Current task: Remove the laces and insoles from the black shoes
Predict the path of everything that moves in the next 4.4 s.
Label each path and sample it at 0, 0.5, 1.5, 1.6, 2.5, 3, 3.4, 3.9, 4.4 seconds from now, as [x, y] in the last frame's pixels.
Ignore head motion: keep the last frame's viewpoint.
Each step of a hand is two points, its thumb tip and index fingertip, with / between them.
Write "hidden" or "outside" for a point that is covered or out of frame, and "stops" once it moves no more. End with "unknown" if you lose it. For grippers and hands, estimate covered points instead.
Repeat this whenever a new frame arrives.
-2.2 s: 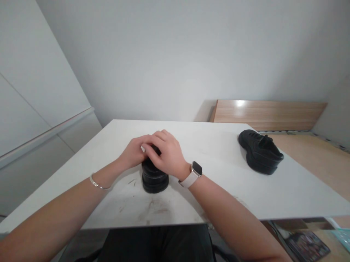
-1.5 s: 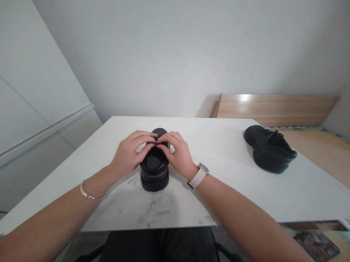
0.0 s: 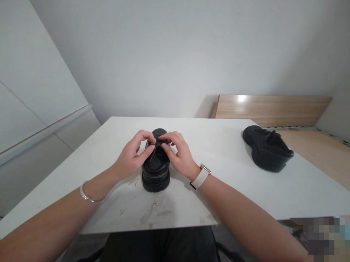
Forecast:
black shoelace: [157, 144] [158, 143] [159, 142] [158, 142] [161, 145] [159, 143] [158, 143] [158, 140] [159, 136]
left hand: [154, 145]/[154, 142] [141, 131]/[142, 132] [151, 139]/[147, 137] [150, 139]/[147, 134] [146, 135]/[150, 140] [153, 140]/[152, 140] [151, 138]/[148, 133] [147, 136]/[145, 135] [141, 134]/[142, 135]
right hand: [164, 144]/[160, 142] [179, 133]/[173, 144] [168, 137]/[170, 137] [166, 140]/[169, 136] [174, 129]/[170, 138] [167, 138]/[167, 141] [170, 132]/[172, 135] [168, 134]/[171, 139] [179, 136]/[179, 124]

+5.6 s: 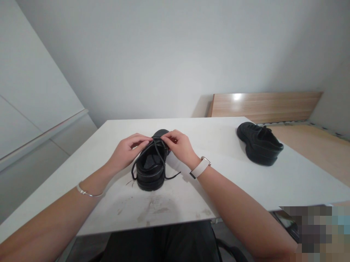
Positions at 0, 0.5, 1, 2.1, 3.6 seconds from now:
black leather shoe: [152, 162] [152, 162] [152, 162] [152, 162] [153, 172]
black shoelace: [156, 143] [155, 147] [155, 146] [155, 140] [166, 163]
left hand: [150, 142]/[153, 142] [151, 144]/[148, 144] [148, 144]/[145, 140] [130, 132]/[132, 134] [149, 141]/[150, 143]
right hand: [162, 138]/[161, 141] [164, 140]/[164, 142] [163, 137]/[166, 137] [174, 126]/[177, 133] [163, 136]/[163, 141]

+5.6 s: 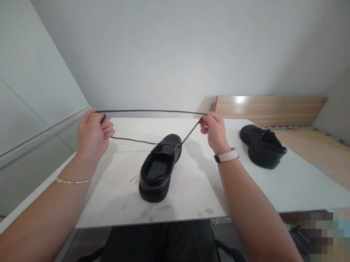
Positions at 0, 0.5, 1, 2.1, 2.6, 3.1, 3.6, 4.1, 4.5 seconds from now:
black leather shoe: [159, 168] [159, 168] [157, 171] [162, 174] [162, 169] [162, 167] [162, 168] [163, 164] [105, 123]
black shoelace: [150, 112] [141, 136] [119, 154] [102, 163] stops
gray insole: [157, 170] [157, 170] [157, 170] hidden [163, 149] [113, 135] [119, 159] [113, 165] [113, 165]
right hand: [201, 118]/[203, 125] [145, 121]/[145, 128] [159, 163]/[159, 145] [167, 135]/[166, 137] [167, 134]/[167, 137] [167, 134]/[167, 137] [167, 134]/[167, 137] [172, 128]/[169, 136] [185, 126]/[181, 130]

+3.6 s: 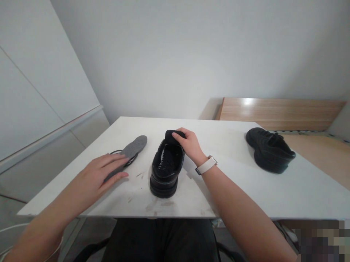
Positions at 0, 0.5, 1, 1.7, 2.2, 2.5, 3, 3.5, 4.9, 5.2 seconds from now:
black leather shoe: [167, 166] [169, 162] [116, 122] [118, 132] [118, 132] [117, 132] [117, 132] [114, 133] stops
black leather shoe: [270, 151] [270, 151] [270, 151] [270, 151] [270, 151] [276, 153] [262, 151] [199, 141] [184, 145] [175, 158]
black shoelace: [274, 137] [274, 137] [274, 137] [274, 137] [274, 137] [274, 137] [274, 137] [274, 137] [177, 138] [171, 143]
gray insole: [127, 155] [122, 161] stops
left hand: [127, 173]/[133, 163] [164, 176]/[157, 180] [110, 128]/[103, 133] [115, 133]/[110, 126] [109, 134]/[108, 130] [110, 136]/[110, 132] [111, 135]/[111, 130] [133, 144]/[136, 138] [176, 152]/[184, 135] [173, 146]/[179, 143]
right hand: [173, 134]/[173, 137] [178, 128]/[174, 135] [190, 127]/[186, 131] [215, 140]/[224, 134] [230, 141]/[238, 140] [241, 138]/[243, 139] [229, 132]/[230, 134] [172, 148]/[171, 148] [164, 157]/[153, 162] [179, 147]/[168, 139]

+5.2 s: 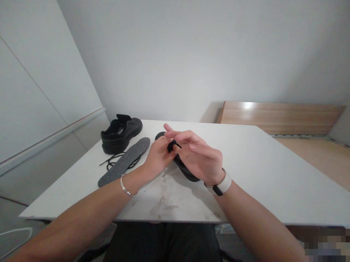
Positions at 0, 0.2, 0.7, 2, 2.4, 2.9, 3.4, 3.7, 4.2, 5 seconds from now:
black leather shoe: [180, 160] [183, 161] [171, 167] [168, 167] stops
black shoelace: [173, 145] [174, 145] [172, 144] [167, 150] [168, 149] [171, 146] [167, 146] [164, 143] [166, 147] [168, 140]
left hand: [177, 148]/[183, 146] [174, 149]/[183, 146] [170, 147]/[178, 146] [162, 136]/[161, 142] [165, 147]/[163, 146] [165, 141]/[162, 142] [163, 138]/[163, 136] [146, 125]/[159, 134] [165, 145]/[162, 145] [152, 129]/[152, 125]
right hand: [186, 148]/[176, 141] [194, 141]/[182, 131] [175, 145]/[172, 141] [174, 148]/[177, 149] [176, 147]/[174, 146] [181, 136]/[182, 137] [173, 148]/[176, 146] [174, 147]/[176, 146] [174, 146]/[175, 147] [201, 127]/[195, 131]

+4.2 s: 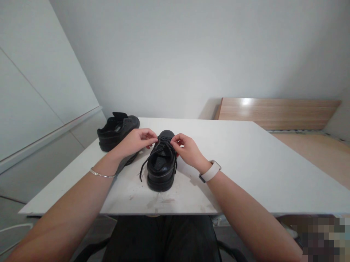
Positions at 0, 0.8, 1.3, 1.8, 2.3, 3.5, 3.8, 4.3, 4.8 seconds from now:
black shoelace: [163, 144] [165, 137] [165, 142] [165, 143] [170, 144] [168, 137] [167, 135] [162, 136] [168, 140]
left hand: [161, 141]/[158, 141] [146, 126]/[147, 122] [160, 137]/[158, 139] [160, 138]/[157, 141] [164, 140]/[162, 142] [153, 130]/[152, 127] [157, 134]/[157, 130] [141, 122]/[140, 116] [148, 134]/[149, 137]
right hand: [170, 142]/[171, 143] [194, 122]/[189, 126] [171, 143]/[174, 144] [172, 142]/[172, 142] [178, 135]/[179, 136] [179, 134]/[177, 136] [173, 140]/[173, 139] [175, 141]/[176, 142] [172, 139]/[171, 137]

